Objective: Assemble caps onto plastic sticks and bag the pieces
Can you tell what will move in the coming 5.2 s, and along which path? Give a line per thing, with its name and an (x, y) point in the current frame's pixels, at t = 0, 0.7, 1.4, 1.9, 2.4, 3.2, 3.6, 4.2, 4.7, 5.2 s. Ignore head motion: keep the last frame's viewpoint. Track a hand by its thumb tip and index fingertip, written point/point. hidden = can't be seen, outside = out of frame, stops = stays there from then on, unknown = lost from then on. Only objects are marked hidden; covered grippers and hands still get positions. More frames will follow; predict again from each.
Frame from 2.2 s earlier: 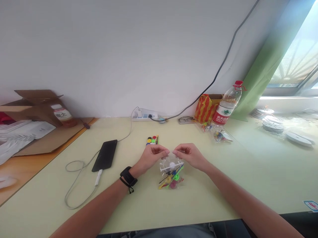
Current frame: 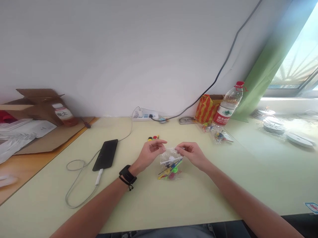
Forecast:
clear bag of colored pieces: (170, 165) (169, 164) (170, 163) (171, 165) (170, 165) (170, 165) (169, 170) (180, 171) (207, 154) (223, 143)
left hand: (167, 149)/(168, 144) (167, 150)/(167, 149) (166, 151)/(167, 148) (168, 152)/(169, 146) (169, 152)/(169, 151) (169, 153)/(169, 150) (171, 157)/(172, 159) (173, 158)/(170, 163) (160, 142)/(160, 141) (163, 147)/(162, 139)
right hand: (176, 149)/(176, 153) (178, 150)/(175, 148) (180, 152)/(177, 150) (176, 151)/(175, 153) (177, 154)/(174, 152) (177, 152)/(175, 151) (174, 158)/(175, 161) (185, 158)/(187, 162) unknown

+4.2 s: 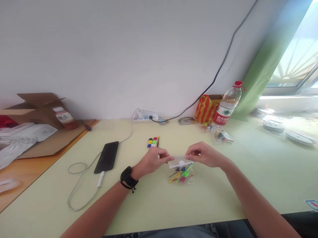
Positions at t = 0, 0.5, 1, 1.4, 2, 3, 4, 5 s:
clear bag of colored pieces: (181, 171) (207, 154) (223, 143) (229, 147) stops
green cap: (155, 142) (155, 142) (155, 142) (155, 142) (155, 142) (173, 163) (168, 155) (171, 159)
green plastic stick: hidden hidden hidden (182, 168) (189, 165) (190, 165) (174, 154) (174, 159)
red cap: (156, 139) (156, 139) (157, 139) (162, 141) (175, 146) stops
yellow cap: (150, 142) hidden hidden hidden (166, 151) hidden hidden hidden
black plastic stick: (158, 141) (158, 144) (158, 146) (174, 167) (180, 154) stops
blue plastic stick: hidden hidden hidden (178, 163) (182, 163) (193, 148) stops
left hand: (174, 159)/(171, 164) (161, 143)/(160, 142) (164, 148)/(163, 140) (179, 160)/(183, 150) (161, 149)/(168, 151) (176, 166)/(175, 164) (173, 161)/(173, 153) (174, 163)/(172, 161)

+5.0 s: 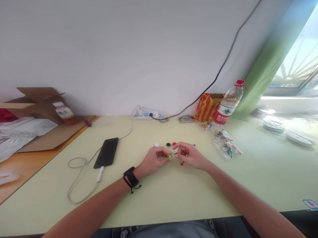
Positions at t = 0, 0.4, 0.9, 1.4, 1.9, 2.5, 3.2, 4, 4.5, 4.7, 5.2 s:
green cap: (170, 156) (172, 154) (171, 151) (171, 151) (172, 154) (190, 145) hidden hidden (203, 151) stops
green plastic stick: (172, 156) (169, 160) (171, 152) (172, 156) (173, 156) (190, 146) hidden hidden (204, 149) stops
red cap: (174, 143) (174, 143) (174, 143) (174, 143) (174, 143) (174, 143) (174, 143) (168, 148) (168, 155) (169, 155) (171, 153)
red plastic stick: (182, 163) (182, 163) (182, 163) (182, 163) (182, 163) (182, 163) (184, 160) (177, 149) (172, 150) (170, 153) (169, 154)
left hand: (173, 160)/(171, 158) (171, 156)/(173, 154) (170, 154)/(170, 150) (171, 157)/(170, 152) (172, 161)/(171, 154) (171, 157)/(172, 154) (168, 157)/(170, 156) (168, 158)/(170, 147) (172, 158)/(171, 154) (174, 159)/(175, 153) (174, 158)/(178, 150)
right hand: (175, 156)/(174, 152) (177, 151)/(175, 143) (181, 147)/(182, 161) (174, 152)/(176, 156) (174, 155)/(176, 160) (192, 147)/(196, 149) (188, 158)/(187, 160) (182, 149)/(178, 150) (180, 148)/(178, 148) (176, 155)/(176, 156) (177, 158)/(178, 159)

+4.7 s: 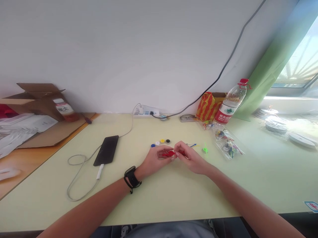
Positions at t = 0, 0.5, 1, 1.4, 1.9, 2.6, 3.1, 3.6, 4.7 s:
red cap: (170, 153) (172, 152) (172, 154) (172, 155) (175, 155) (172, 151) (170, 148) (169, 145) (170, 150)
red plastic stick: (173, 152) (171, 153) (168, 155) (167, 155) (174, 160) (174, 152) (172, 148) (169, 144) (172, 149)
white plastic stick: hidden hidden hidden hidden hidden hidden (186, 143) (188, 145) (192, 159)
left hand: (175, 158)/(176, 152) (175, 157)/(179, 149) (173, 157)/(175, 152) (174, 157)/(174, 154) (175, 159)/(176, 156) (173, 154)/(171, 151) (171, 149)/(170, 146) (167, 146)/(169, 143) (170, 149)/(171, 149)
right hand: (177, 154)/(177, 155) (178, 157)/(179, 158) (177, 154)/(179, 154) (178, 152)/(180, 152) (178, 150)/(178, 149) (182, 146)/(184, 160) (185, 144)/(184, 145) (187, 145)/(185, 147) (186, 150)/(178, 138)

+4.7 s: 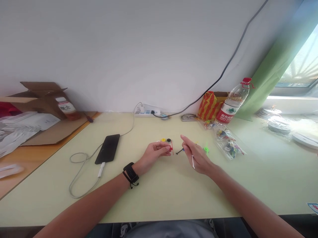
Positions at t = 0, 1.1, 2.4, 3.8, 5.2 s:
white plastic stick: (192, 159) (188, 157) (192, 154) (189, 155) (185, 156)
right hand: (186, 149)/(179, 137) (178, 151)/(177, 150) (185, 147)/(180, 133) (178, 152)/(180, 154) (177, 153)/(177, 155)

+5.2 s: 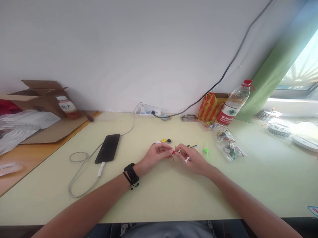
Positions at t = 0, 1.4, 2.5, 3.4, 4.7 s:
red cap: (173, 153) (186, 143) (183, 143) (183, 143) hidden
red plastic stick: (174, 153) (182, 141) (182, 140) stops
white cap: (158, 141) hidden hidden (168, 150) (173, 152)
white plastic stick: (185, 157) (184, 148) (184, 143) (183, 143) (177, 149)
black cap: (169, 141) (169, 141) (171, 151) (167, 143) (167, 143)
left hand: (173, 152)/(173, 150) (168, 154)/(172, 142) (169, 156)/(170, 153) (170, 151)/(168, 148) (174, 156)/(173, 152)
right hand: (177, 154)/(178, 155) (183, 143)/(187, 145) (184, 143)/(186, 147) (185, 141)/(186, 145) (179, 151)/(179, 150)

